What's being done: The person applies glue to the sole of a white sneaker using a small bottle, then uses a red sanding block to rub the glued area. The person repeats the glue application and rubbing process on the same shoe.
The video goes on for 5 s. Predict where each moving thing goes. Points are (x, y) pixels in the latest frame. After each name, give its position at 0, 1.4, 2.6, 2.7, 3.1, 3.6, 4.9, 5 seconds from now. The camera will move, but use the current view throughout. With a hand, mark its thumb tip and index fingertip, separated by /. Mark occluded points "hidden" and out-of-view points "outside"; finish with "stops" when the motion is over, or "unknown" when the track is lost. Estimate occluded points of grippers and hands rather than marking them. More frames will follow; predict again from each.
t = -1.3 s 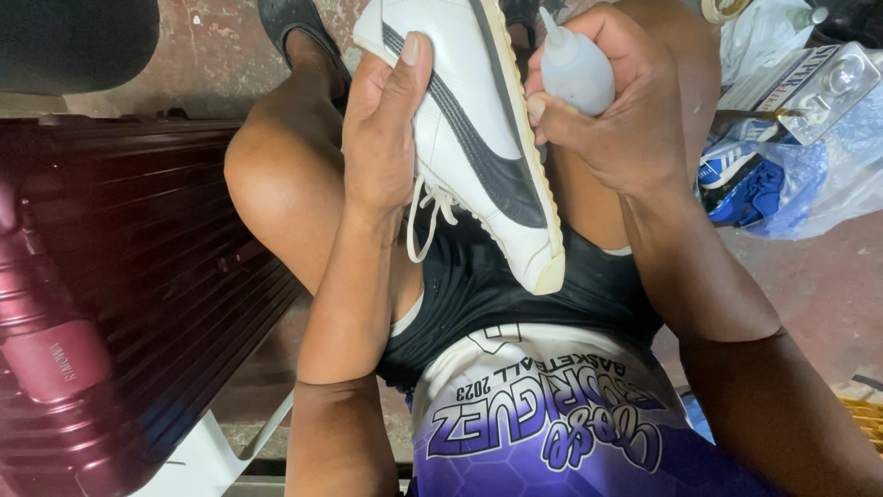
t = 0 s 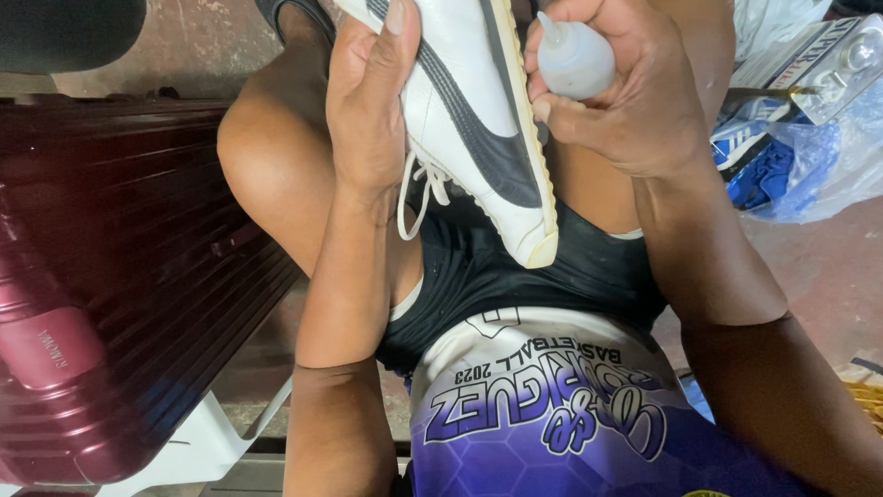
white sneaker with black stripe: (472, 117) (457, 90) (449, 20) (450, 21) (445, 30) (452, 51) (439, 86) (439, 84)
small translucent glue bottle: (574, 58) (595, 73) outside outside outside outside (618, 11) (621, 12)
right hand: (534, 98)/(540, 49) (554, 127)/(564, 81) outside outside (536, 14)/outside (531, 21)/outside (602, 32)/outside (601, 35)/outside

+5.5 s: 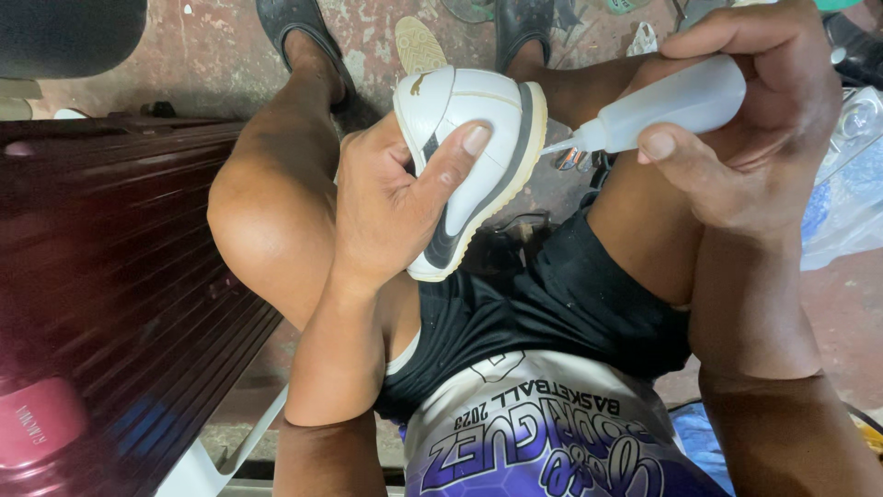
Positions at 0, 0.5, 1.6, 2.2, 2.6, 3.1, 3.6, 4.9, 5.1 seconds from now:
white sneaker with black stripe: (470, 156) (471, 156) (476, 155) (478, 156) (479, 154) (481, 157) (480, 155) (497, 83) (476, 84)
small translucent glue bottle: (665, 105) (670, 106) (672, 108) (674, 113) (675, 111) (682, 106) (672, 115) outside outside
left hand: (479, 132)/(484, 114) (482, 133)/(486, 113) (489, 134)/(492, 116) (490, 135)/(493, 117) (492, 134)/(495, 116) (494, 136)/(496, 116) (491, 132)/(495, 114) (517, 110)/(493, 95) (492, 90)/(481, 80)
right hand: (634, 131)/(696, 58) (646, 134)/(703, 55) (642, 137)/(700, 68) (644, 135)/(705, 66) (644, 137)/(704, 68) (649, 135)/(708, 66) (638, 144)/(694, 74) outside outside

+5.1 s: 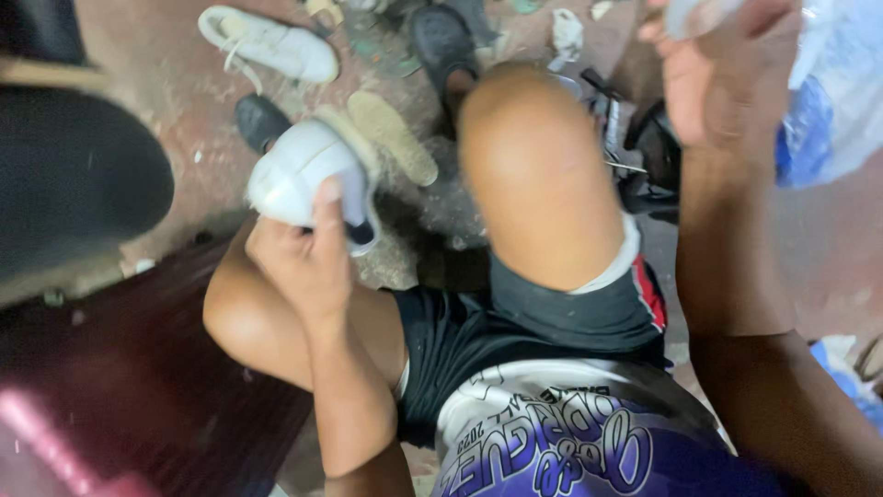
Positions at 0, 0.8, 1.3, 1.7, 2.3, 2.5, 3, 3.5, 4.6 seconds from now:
white sneaker with black stripe: (315, 179) (310, 164) (314, 154) (311, 148) (303, 146) (325, 164) (388, 228) (418, 218) (423, 212)
small translucent glue bottle: (694, 14) (629, 33) (614, 20) stops
small red sanding block: hidden hidden hidden hidden hidden hidden (613, 103) (482, 133) (510, 83)
left hand: (325, 180)/(321, 172) (287, 172)/(306, 197) (280, 155)/(307, 179) (277, 146)/(301, 167) (272, 160)/(295, 173) (297, 175)/(310, 170) (333, 182)/(376, 159) (392, 176)/(402, 144) (411, 174)/(414, 150)
right hand: (697, 22)/(713, 16) (624, 45)/(644, 36) (610, 59)/(627, 49) (599, 30)/(596, 42) (591, 25)/(588, 35) (591, 37)/(590, 42) (610, 87)/(624, 72) (478, 133)/(489, 126) (468, 75)/(493, 74)

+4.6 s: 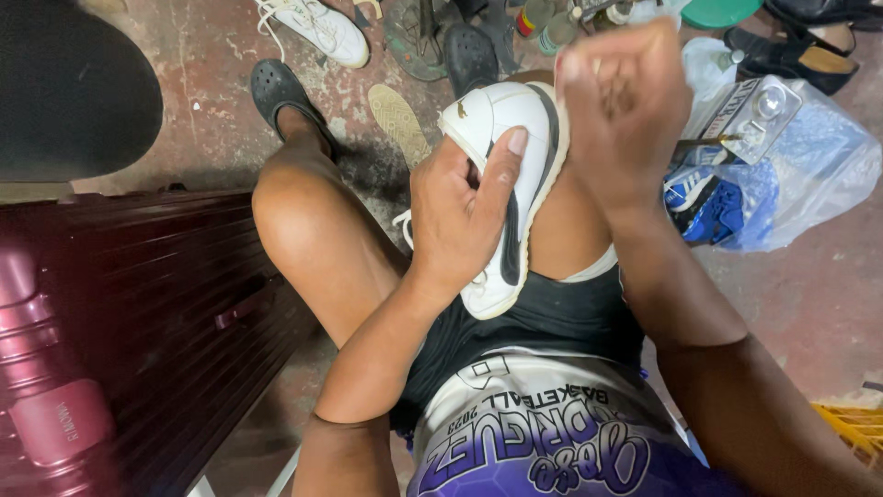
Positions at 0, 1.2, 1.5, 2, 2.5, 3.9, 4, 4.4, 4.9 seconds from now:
white sneaker with black stripe: (508, 179) (499, 186) (508, 182) (503, 183) (475, 179) (414, 156) (409, 156) (407, 156) (416, 166)
small red sanding block: (607, 86) (590, 145) (615, 146) (577, 91) (611, 70) (558, 154) (549, 152) (540, 148) (534, 148)
left hand: (514, 138)/(512, 122) (515, 144)/(510, 115) (507, 140)/(505, 115) (510, 146)/(511, 126) (451, 146)/(460, 127) (404, 163)/(416, 140) (400, 162)/(412, 141) (402, 164)/(407, 141) (403, 160)/(419, 146)
right hand: (572, 71)/(594, 75) (557, 126)/(575, 121) (617, 122)/(637, 112) (560, 111)/(580, 110) (620, 38)/(620, 36) (489, 142)/(483, 135) (485, 146)/(481, 138) (481, 149)/(481, 139) (480, 149)/(488, 146)

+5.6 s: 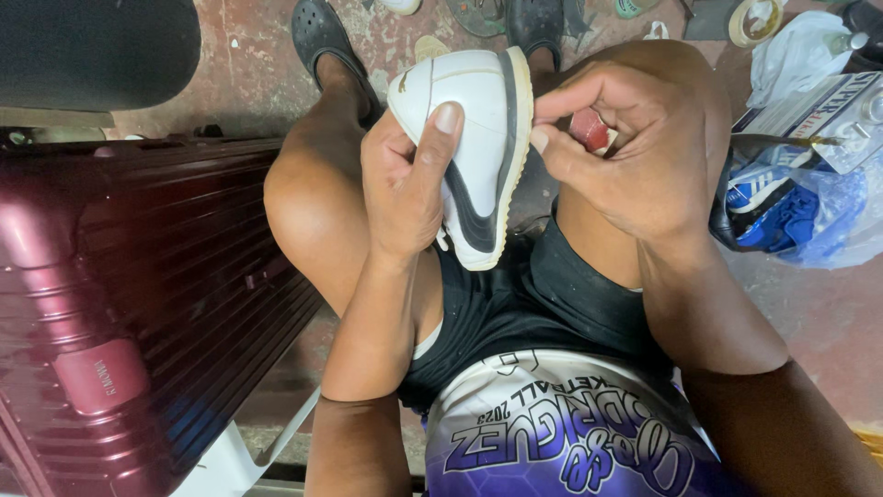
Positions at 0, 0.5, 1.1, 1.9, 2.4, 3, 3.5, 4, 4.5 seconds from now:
white sneaker with black stripe: (472, 149) (470, 164) (406, 127) (394, 120) (367, 181) (412, 146) (400, 135) (451, 136) (455, 138)
small red sanding block: (590, 131) (586, 126) (720, 142) hidden hidden hidden hidden hidden hidden
left hand: (448, 114)/(472, 100) (437, 99)/(476, 91) (351, 114)/(346, 90) (357, 106)/(324, 85) (316, 198)/(295, 169) (377, 163)/(375, 136) (359, 153)/(367, 128) (418, 131)/(434, 107) (423, 93)/(428, 65)
right hand: (530, 131)/(540, 120) (529, 125)/(534, 113) (725, 132)/(754, 113) (602, 213)/(603, 219) (618, 178)/(617, 165) (607, 158)/(611, 137) (603, 158)/(603, 135) (637, 184)/(649, 141) (640, 247)/(649, 201)

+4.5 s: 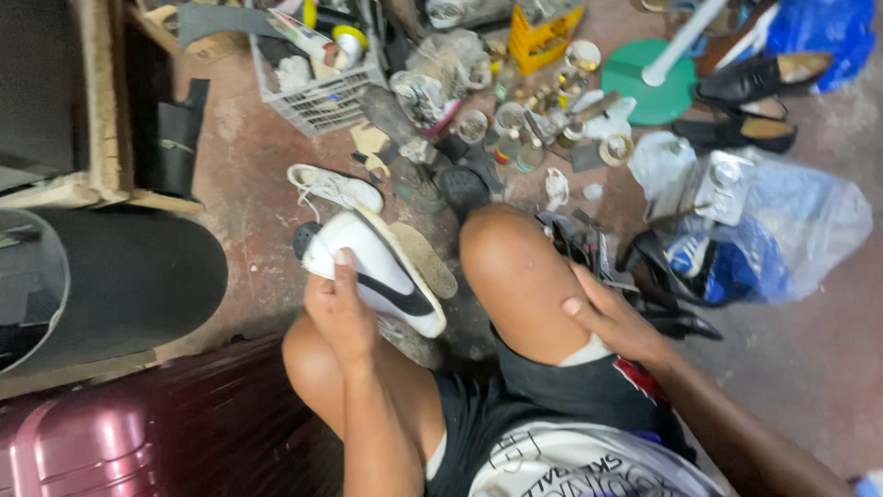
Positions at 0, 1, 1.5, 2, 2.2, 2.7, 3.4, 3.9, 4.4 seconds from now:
white sneaker with black stripe: (375, 269) (361, 238) (382, 228) (412, 211) (392, 218) (357, 236) (389, 254) (403, 239) (396, 240)
left hand: (339, 251)/(342, 231) (328, 243)/(322, 231) (359, 239)/(350, 222) (391, 242)/(379, 207) (368, 235)/(352, 200) (315, 247)/(308, 223) (376, 256)/(382, 239) (395, 246)/(402, 231) (382, 241)/(394, 220)
right hand: (567, 296)/(564, 258) (527, 223)/(511, 209) (629, 326)/(636, 316) (631, 320)/(633, 323) (638, 323)/(637, 330) (624, 316)/(625, 318) (554, 188)/(554, 195) (504, 223)/(478, 206) (516, 193)/(504, 180)

